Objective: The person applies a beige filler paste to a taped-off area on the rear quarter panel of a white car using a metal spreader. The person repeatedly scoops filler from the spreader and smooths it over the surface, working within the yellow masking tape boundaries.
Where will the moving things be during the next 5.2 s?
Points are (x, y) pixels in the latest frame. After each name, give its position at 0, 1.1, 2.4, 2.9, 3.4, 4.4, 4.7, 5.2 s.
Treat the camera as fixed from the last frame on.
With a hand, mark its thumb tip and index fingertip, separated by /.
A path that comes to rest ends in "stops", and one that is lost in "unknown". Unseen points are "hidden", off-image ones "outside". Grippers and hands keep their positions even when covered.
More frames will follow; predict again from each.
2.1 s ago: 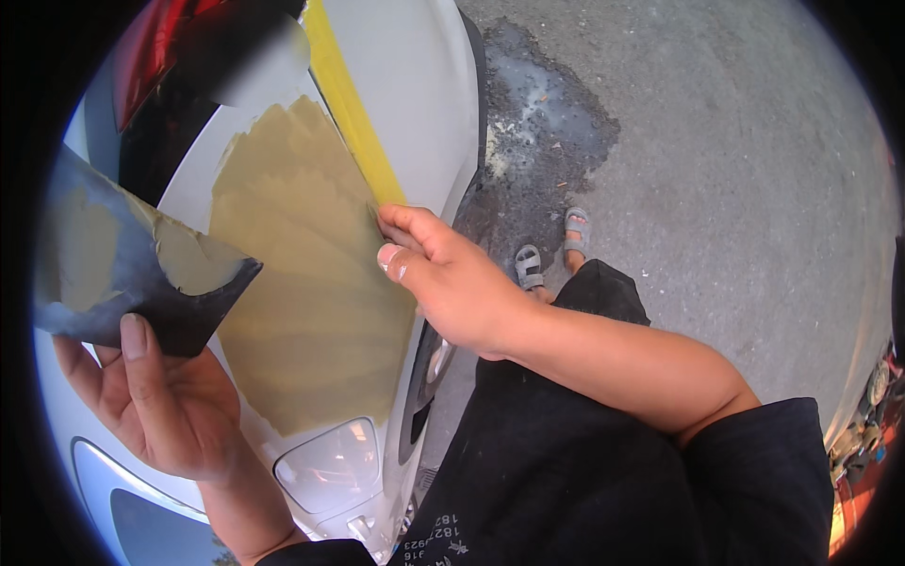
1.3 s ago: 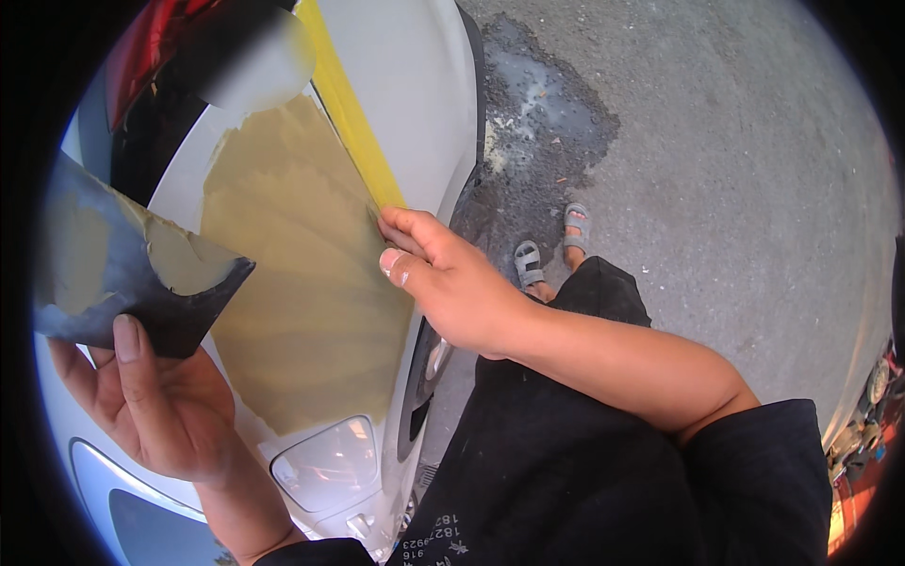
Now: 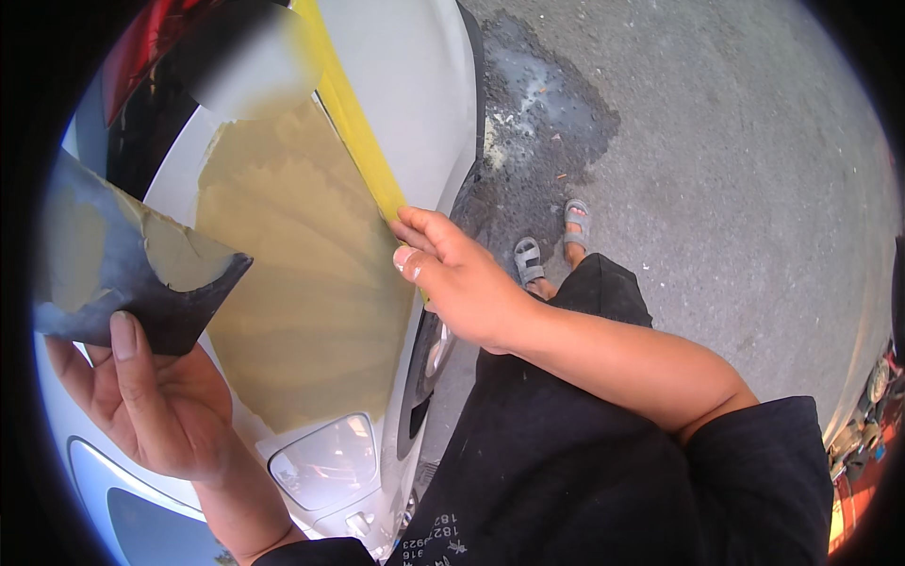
large metal plate with beige filler: (129, 260) (133, 254) (128, 308) (125, 307) (138, 318) (110, 286) (111, 303) hidden
small metal spreader: (407, 246) (421, 246) (378, 265) (399, 278) (388, 272) (287, 143) (320, 189) (365, 239)
left hand: (114, 341)/(118, 301) (129, 331)/(102, 264) (123, 350)/(84, 285) (120, 350)/(87, 286) (117, 355)/(84, 290) (109, 357)/(76, 291) (107, 361)/(79, 302) unknown
right hand: (401, 258)/(404, 220) (426, 272)/(418, 213) (395, 310)/(380, 249) (419, 324)/(406, 262) (410, 317)/(391, 256) (329, 207)/(298, 121) (355, 240)/(327, 159) (390, 285)/(366, 219)

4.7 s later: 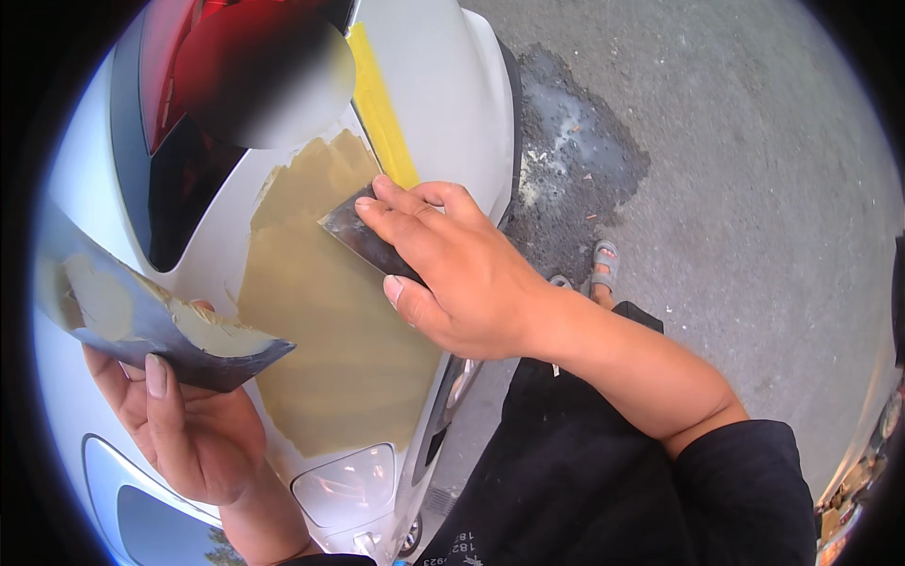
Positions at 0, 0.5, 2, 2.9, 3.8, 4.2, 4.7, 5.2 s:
large metal plate with beige filler: (149, 318) hidden (200, 277) (164, 274) (169, 283) stops
small metal spreader: (371, 233) (409, 282) (441, 257) (451, 260) (438, 273) (437, 278) (446, 269) (429, 246)
right hand: (402, 286)/(379, 206) (429, 327)/(411, 263) (481, 320)/(436, 261) (419, 206)/(419, 197) (397, 223)/(404, 194) (397, 223)/(403, 198) (406, 214)/(407, 190) (391, 190)/(395, 173)

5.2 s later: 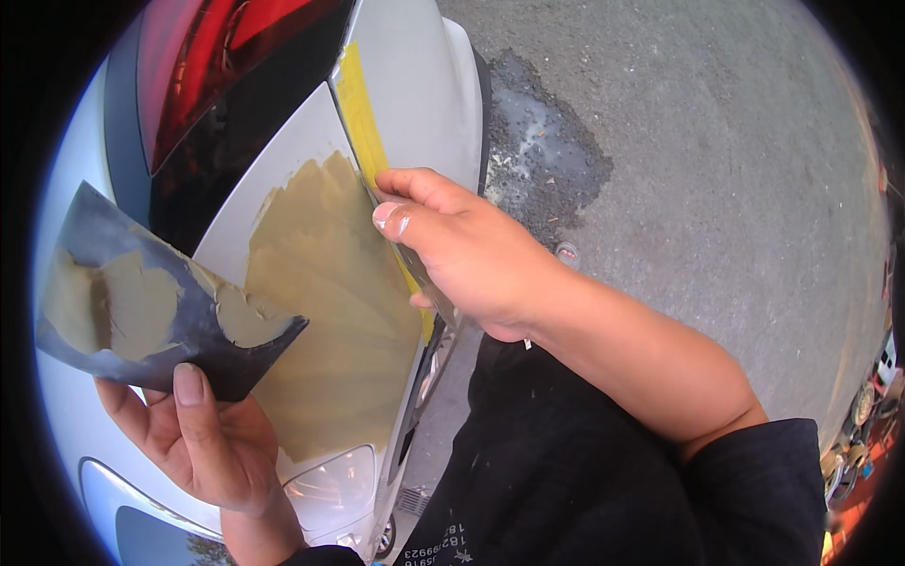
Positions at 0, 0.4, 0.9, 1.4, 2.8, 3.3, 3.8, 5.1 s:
large metal plate with beige filler: (163, 306) (165, 303) hidden hidden (80, 290) (81, 296) (82, 285) (82, 288)
small metal spreader: (414, 263) (405, 260) (403, 259) (401, 257) (310, 348) (311, 281) (301, 241) (299, 240)
right hand: (383, 213)/(380, 191) (368, 208)/(371, 186) (372, 214)/(368, 191) (363, 200)/(363, 183) (330, 389)/(294, 321) (360, 330)/(287, 311) (355, 307)/(286, 284) (354, 296)/(273, 240)

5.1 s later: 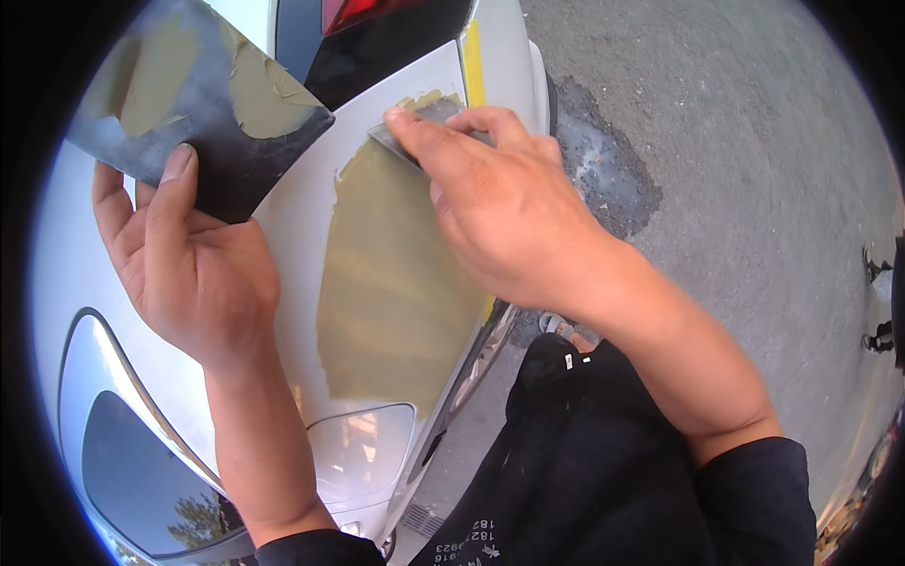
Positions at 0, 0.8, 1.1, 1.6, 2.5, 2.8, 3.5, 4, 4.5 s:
large metal plate with beige filler: (198, 102) (194, 97) (198, 95) (188, 105) (272, 325) (148, 261) (136, 266) (134, 262) (153, 256)
small metal spreader: (424, 134) (441, 175) (429, 173) (456, 191) (513, 266) (451, 149) (454, 188) (469, 247) (482, 293)
left hand: (161, 167)/(130, 129) (168, 160)/(163, 114) (177, 161)/(156, 118) (168, 165)/(144, 124) (276, 377)/(214, 296) (160, 309)/(113, 238) (170, 311)/(107, 195) (147, 310)/(114, 209) (152, 309)/(127, 219)
right hand: (457, 200)/(404, 126) (465, 240)/(419, 175) (453, 234)/(407, 178) (480, 235)/(440, 183) (522, 329)/(513, 270) (453, 212)/(447, 146) (464, 244)/(459, 188) (481, 296)/(472, 248) (492, 337)/(487, 289)

